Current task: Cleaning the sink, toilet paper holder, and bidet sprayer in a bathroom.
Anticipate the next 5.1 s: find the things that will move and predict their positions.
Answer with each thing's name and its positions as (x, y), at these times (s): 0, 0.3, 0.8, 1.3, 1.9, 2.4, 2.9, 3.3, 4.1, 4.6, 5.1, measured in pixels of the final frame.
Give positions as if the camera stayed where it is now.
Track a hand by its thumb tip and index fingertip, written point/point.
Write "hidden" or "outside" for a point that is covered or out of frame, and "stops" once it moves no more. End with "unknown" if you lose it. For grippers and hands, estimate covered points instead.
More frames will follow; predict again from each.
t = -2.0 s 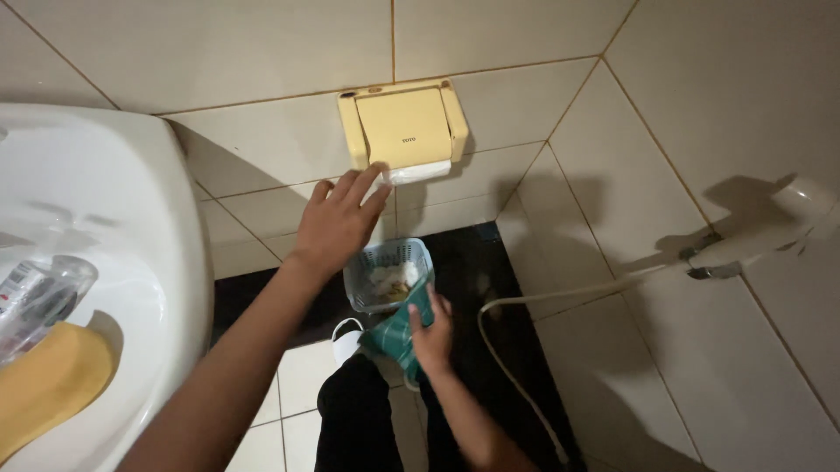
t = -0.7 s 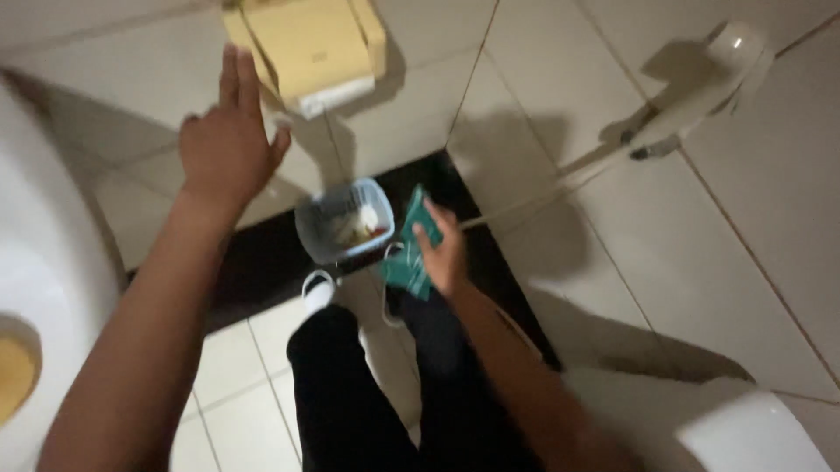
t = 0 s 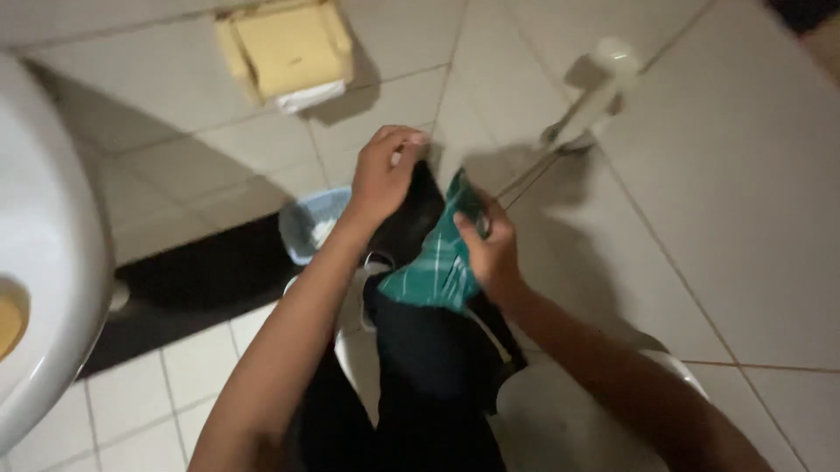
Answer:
green checked cloth: (440, 260) (470, 249) (479, 247) (480, 254) (461, 251) (466, 213) (440, 236) (407, 274) (399, 248) (401, 248) (396, 233)
cream bidet sprayer with hose: (595, 94) (595, 94) (570, 96) (567, 42) (395, 179) (448, 177) (414, 209) (361, 250) (367, 253) (372, 291) (370, 243)
left hand: (419, 145)/(425, 141) (557, 138)/(554, 99) (567, 125)/(559, 100) (558, 90)/(555, 51) (395, 206)/(393, 188) (442, 212)/(447, 188) (410, 258)/(417, 225) (351, 262)/(377, 260) (371, 289)/(378, 269) (376, 290)/(390, 293) (359, 275)/(392, 288)
right hand: (452, 214)/(470, 189) (493, 194)/(503, 181) (502, 185)/(500, 182) (496, 199)/(499, 187) (472, 208)/(483, 184) (458, 202)/(477, 170) (428, 235)/(438, 192) (416, 254)/(409, 217) (396, 288)/(369, 275) (395, 300)/(368, 280) (383, 305)/(366, 290)

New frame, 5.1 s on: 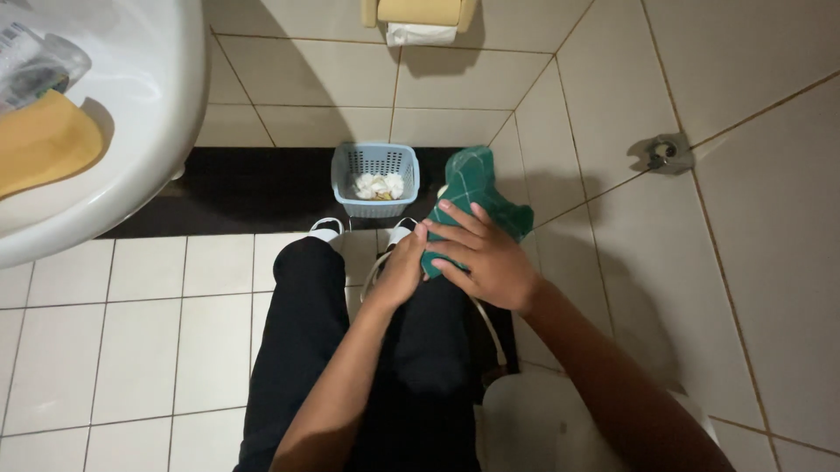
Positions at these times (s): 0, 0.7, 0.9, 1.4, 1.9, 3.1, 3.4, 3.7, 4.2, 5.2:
green checked cloth: (472, 197) (468, 198) (471, 199) (466, 188) (469, 193) (500, 183) (496, 191) (505, 183) (479, 169) (450, 165)
cream bidet sprayer with hose: (440, 199) (440, 192) (443, 195) (439, 194) (439, 194) (465, 220) (452, 242) (454, 230) (436, 179) (416, 207)
left hand: (418, 227)/(442, 252) (414, 210)/(441, 214) (424, 219)/(448, 236) (446, 245)/(455, 218) (434, 240)/(453, 243) (452, 277)/(470, 249) (441, 297)/(450, 295) (420, 272)/(426, 269) (425, 248)/(422, 260) (418, 292)/(406, 290)
right hand: (436, 263)/(424, 243) (435, 261)/(425, 218) (444, 252)/(423, 213) (451, 252)/(431, 206) (459, 276)/(425, 215) (493, 234)/(473, 206) (496, 230)/(469, 213) (497, 224)/(474, 209) (494, 195)/(445, 164) (443, 187)/(414, 174)

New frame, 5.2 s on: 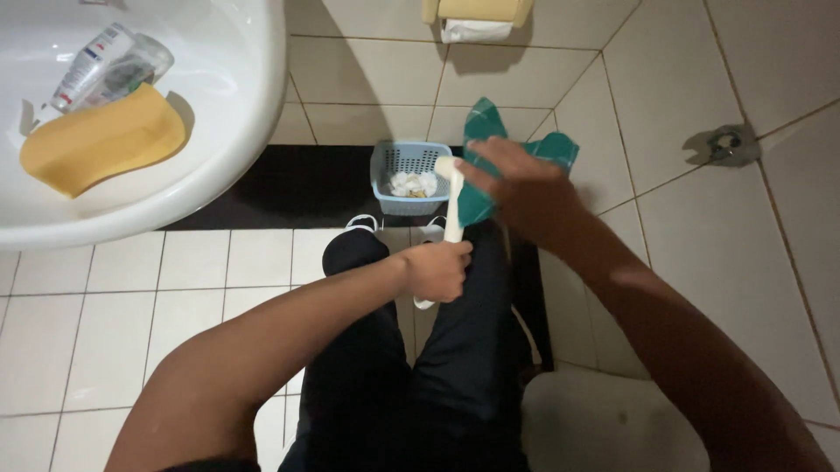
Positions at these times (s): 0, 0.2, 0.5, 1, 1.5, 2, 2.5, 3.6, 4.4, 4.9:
green checked cloth: (496, 155) (483, 170) (466, 175) (467, 180) (459, 179) (492, 235) (507, 168) (475, 222) (481, 207) (419, 208)
cream bidet sprayer with hose: (453, 199) (443, 207) (424, 170) (426, 172) (431, 182) (436, 179) (471, 187) (456, 171) (471, 184) (409, 179)
left hand: (450, 283)/(439, 281) (442, 287)/(434, 287) (446, 284)/(434, 280) (446, 293)/(428, 286) (433, 260)/(426, 263) (454, 265)/(442, 261) (454, 257)/(449, 265) (474, 179)/(442, 169) (493, 211)/(468, 196) (411, 207)/(411, 209)
right hand: (487, 177)/(460, 162) (464, 211)/(451, 207) (442, 217)/(439, 210) (449, 204)/(435, 204) (477, 187)/(450, 147) (482, 214)/(463, 190) (500, 188)/(535, 144) (462, 217)/(475, 185) (473, 222)/(501, 181) (409, 227)/(435, 174)

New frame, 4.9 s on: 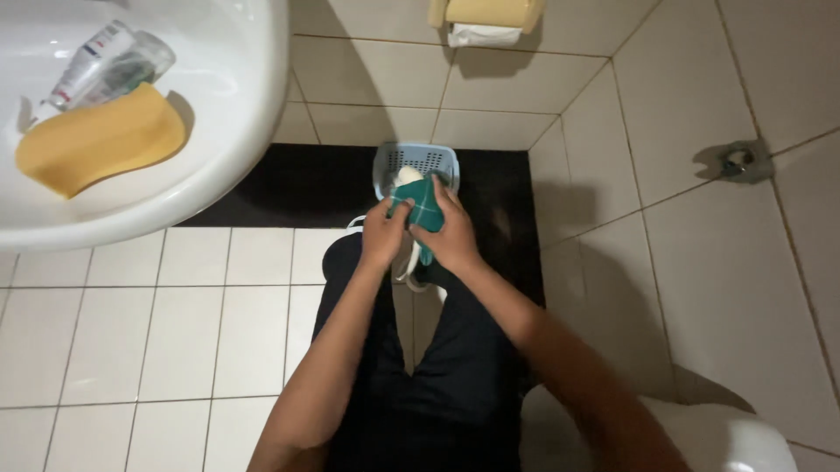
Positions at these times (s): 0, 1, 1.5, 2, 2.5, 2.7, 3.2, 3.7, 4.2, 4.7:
green checked cloth: (419, 207) (403, 222) (384, 235) (395, 229) (400, 238) (401, 239) (406, 248) stops
cream bidet sprayer with hose: (407, 178) hidden hidden (324, 209) (246, 249) (248, 247) (240, 246) (252, 242) stops
left hand: (410, 206)/(410, 208) (368, 258)/(365, 221) (365, 260)/(371, 219) (384, 239)/(375, 229) (387, 245)/(382, 236) (388, 249)/(387, 231) (393, 237)/(396, 231) (392, 255)/(400, 232) stops
right hand: (409, 227)/(434, 172) (374, 229)/(370, 225) (403, 241)/(380, 207) (403, 239)/(396, 212) (402, 245)/(402, 223) (404, 246)/(405, 225) (409, 260)/(410, 236) (412, 259)/(409, 230) stops

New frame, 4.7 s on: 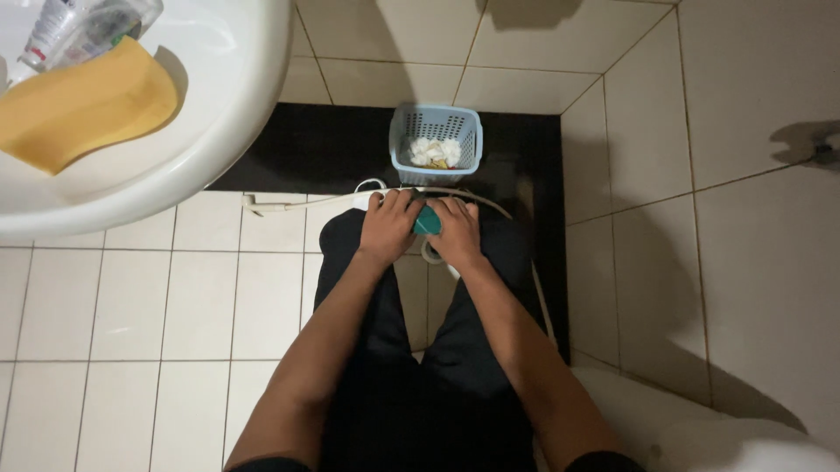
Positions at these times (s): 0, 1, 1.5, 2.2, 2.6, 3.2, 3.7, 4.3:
green checked cloth: (427, 220) (410, 192) (412, 198) (421, 217) (406, 226) (405, 227) (410, 213) (418, 210)
cream bidet sprayer with hose: (266, 206) (274, 194) (275, 204) (291, 215) (272, 220) (273, 210) (273, 195) (278, 194)
left hand: (410, 232)/(419, 201) (396, 217)/(377, 191) (386, 206)/(376, 194) (382, 224)/(371, 216) (378, 230)/(367, 218) (383, 239)/(371, 212) (390, 235)/(375, 206) (390, 241)/(378, 205)
right hand: (426, 232)/(426, 201) (432, 211)/(431, 186) (435, 215)/(433, 185) (453, 222)/(445, 211) (434, 233)/(426, 212) (431, 234)/(427, 213) (437, 219)/(428, 205) (440, 207)/(436, 199)

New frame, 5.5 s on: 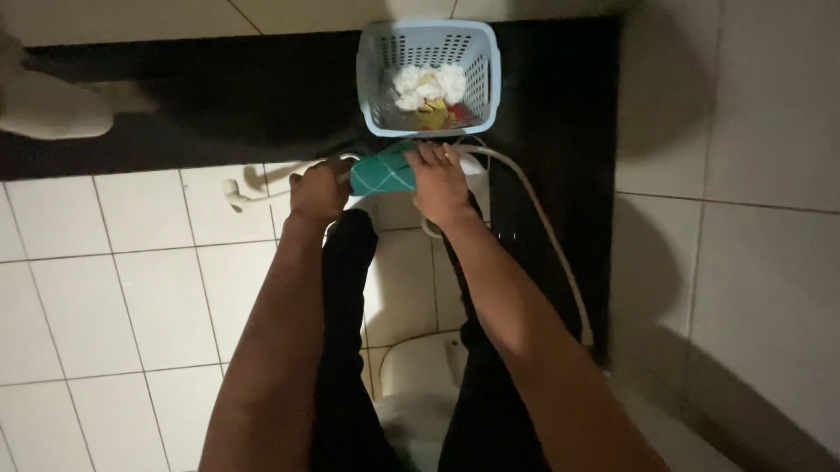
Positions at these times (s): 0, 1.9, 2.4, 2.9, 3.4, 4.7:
green checked cloth: (383, 172) (306, 253) (308, 243) (373, 222) (357, 256) (382, 208)
cream bidet sprayer with hose: (244, 199) (253, 248) (253, 248) (294, 187) (247, 171) (303, 168)
left hand: (348, 186)/(345, 178) (361, 300)/(361, 288) (397, 301)/(399, 289) (345, 225)/(350, 221) (293, 196)/(297, 187) (320, 228)/(298, 195)
right hand: (419, 191)/(409, 154) (313, 279)/(329, 210) (358, 258)/(348, 228) (399, 246)/(405, 206) (378, 280)/(381, 237) (401, 232)/(358, 217)

